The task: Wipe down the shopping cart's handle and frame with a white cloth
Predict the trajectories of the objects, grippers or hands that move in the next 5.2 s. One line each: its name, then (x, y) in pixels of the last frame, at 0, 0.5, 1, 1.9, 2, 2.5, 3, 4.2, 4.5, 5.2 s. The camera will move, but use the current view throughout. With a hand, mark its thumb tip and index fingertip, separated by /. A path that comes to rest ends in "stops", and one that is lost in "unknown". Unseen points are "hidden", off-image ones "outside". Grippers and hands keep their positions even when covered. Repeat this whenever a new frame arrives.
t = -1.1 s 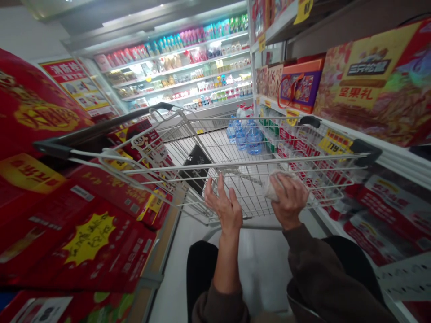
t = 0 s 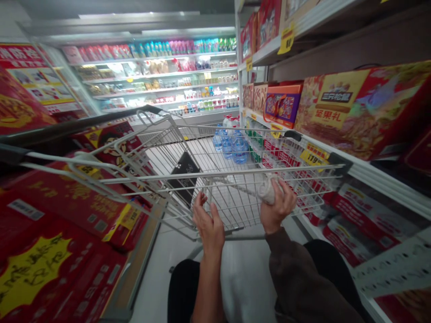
white cloth: (269, 189) (264, 190) (242, 197) (222, 200) (223, 208) (215, 206) (222, 207) (192, 213) (184, 214) (151, 214)
left hand: (212, 204)/(200, 192) (208, 208)/(199, 197) (201, 213)/(198, 200) (191, 224)/(198, 202) (190, 225)/(198, 202) (189, 227)/(198, 203) (185, 229)/(198, 203) (130, 250)/(146, 212) (121, 245)/(146, 207) (97, 251)/(129, 212)
right hand: (268, 191)/(266, 182) (265, 193)/(263, 181) (242, 199)/(239, 190) (227, 201)/(221, 192) (224, 206)/(218, 197) (218, 210)/(210, 201) (223, 206)/(212, 198) (191, 210)/(177, 205) (180, 214)/(169, 207) (149, 226)/(132, 220)

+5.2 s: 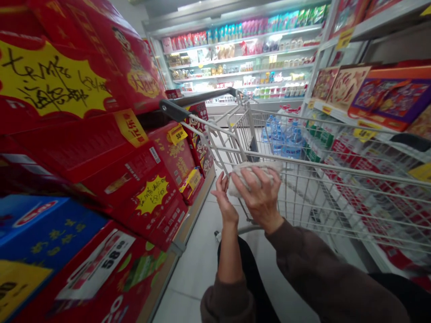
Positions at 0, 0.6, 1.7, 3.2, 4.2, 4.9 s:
white cloth: (248, 179) (246, 192) (289, 206) (325, 206) (339, 203) (355, 211)
left hand: (210, 192)/(223, 173) (205, 191)/(223, 174) (278, 176)/(276, 166) (284, 182)/(281, 166) (325, 188)/(312, 171) (325, 185)/(319, 173)
right hand: (244, 188)/(235, 179) (238, 197)/(232, 191) (289, 203)/(280, 195) (327, 209)/(318, 196) (339, 209)/(333, 196) (352, 210)/(346, 198)

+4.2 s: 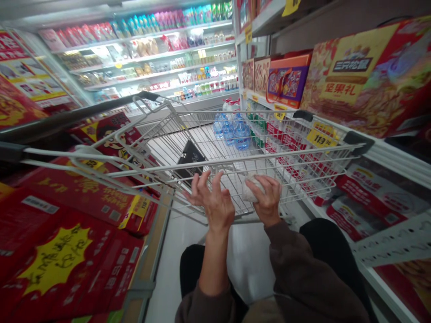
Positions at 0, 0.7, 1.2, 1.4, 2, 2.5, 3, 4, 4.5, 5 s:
white cloth: (255, 189) (267, 192) (273, 188) (269, 188) (272, 194) (275, 191) (280, 189) (291, 187) (301, 185) (305, 181)
left hand: (224, 189)/(219, 172) (233, 181)/(233, 169) (232, 181)/(231, 169) (231, 181)/(230, 170) (221, 179)/(221, 170) (262, 178)/(261, 164) (257, 179)/(259, 166) (249, 181)/(250, 169) (278, 184)/(279, 168) (284, 177)/(283, 165)
right hand: (257, 194)/(248, 186) (266, 191)/(258, 183) (271, 189)/(264, 182) (272, 189)/(265, 181) (276, 194)/(266, 185) (280, 192)/(268, 183) (284, 191)/(274, 181) (294, 191)/(283, 183) (301, 189)/(292, 179) (305, 184)/(295, 176)

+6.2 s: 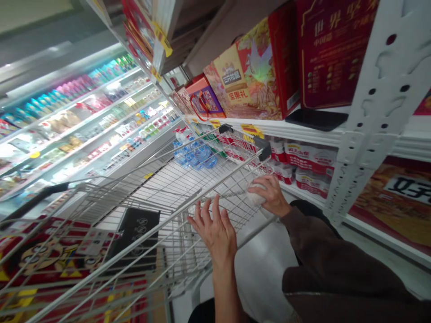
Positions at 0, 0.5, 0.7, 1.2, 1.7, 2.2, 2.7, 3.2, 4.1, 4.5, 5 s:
white cloth: (257, 193) (264, 188) (266, 176) (271, 173) (279, 163) (278, 167) (279, 180) (275, 195) (273, 198) (269, 193) (267, 204)
left hand: (221, 210)/(217, 196) (220, 209)/(216, 195) (220, 208)/(215, 195) (219, 210)/(214, 197) (219, 210)/(215, 197) (220, 211)/(215, 198) (222, 211)/(216, 197) (226, 214)/(217, 197) (227, 214)/(218, 197) (227, 214)/(219, 197) (220, 228)/(213, 210)
right hand: (258, 192)/(248, 190) (263, 186)/(255, 185) (265, 180)/(257, 178) (269, 174)/(262, 173) (282, 166)/(275, 157) (283, 171)/(274, 163) (280, 182)/(272, 180) (279, 192)/(270, 187) (273, 196)/(267, 190) (269, 194)/(262, 190) (265, 202)/(260, 198)

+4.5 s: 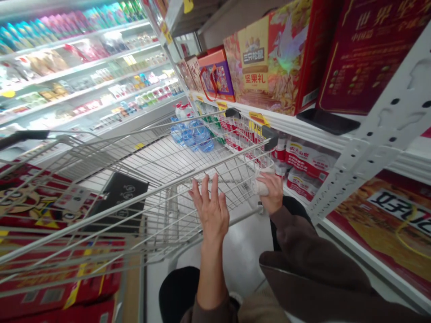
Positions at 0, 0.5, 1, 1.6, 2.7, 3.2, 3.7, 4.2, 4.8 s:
white cloth: (263, 184) (259, 193) (257, 189) (246, 179) (222, 201) (225, 194) (221, 195) (227, 192) (199, 218)
left hand: (220, 194)/(216, 177) (212, 205)/(208, 187) (186, 217)/(177, 203) (186, 218)/(182, 204) (211, 204)/(209, 193) (191, 215)/(191, 204) (191, 213)/(192, 203) (168, 228)/(167, 217) (173, 228)/(174, 217)
right hand: (262, 185)/(257, 180) (257, 192)/(254, 187) (257, 189)/(253, 184) (246, 182)/(243, 176) (224, 196)/(220, 192) (223, 194)/(219, 190) (218, 197)/(215, 193) (223, 192)/(223, 187) (200, 212)/(197, 208)

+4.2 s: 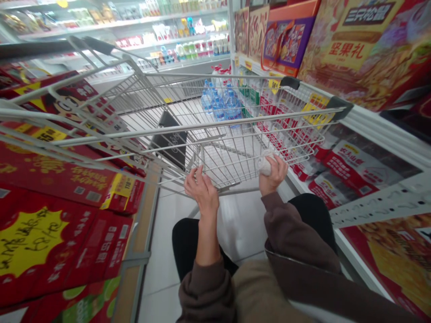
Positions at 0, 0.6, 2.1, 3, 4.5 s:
white cloth: (266, 166) (233, 179) (218, 184) (203, 194) (186, 208)
left hand: (207, 176)/(205, 167) (211, 178)/(210, 170) (186, 191)/(189, 181) (145, 212)/(160, 188) (140, 217)/(162, 189)
right hand: (262, 165)/(263, 160) (236, 175)/(234, 170) (218, 182)/(216, 178) (200, 194)/(195, 191) (188, 209)/(177, 206)

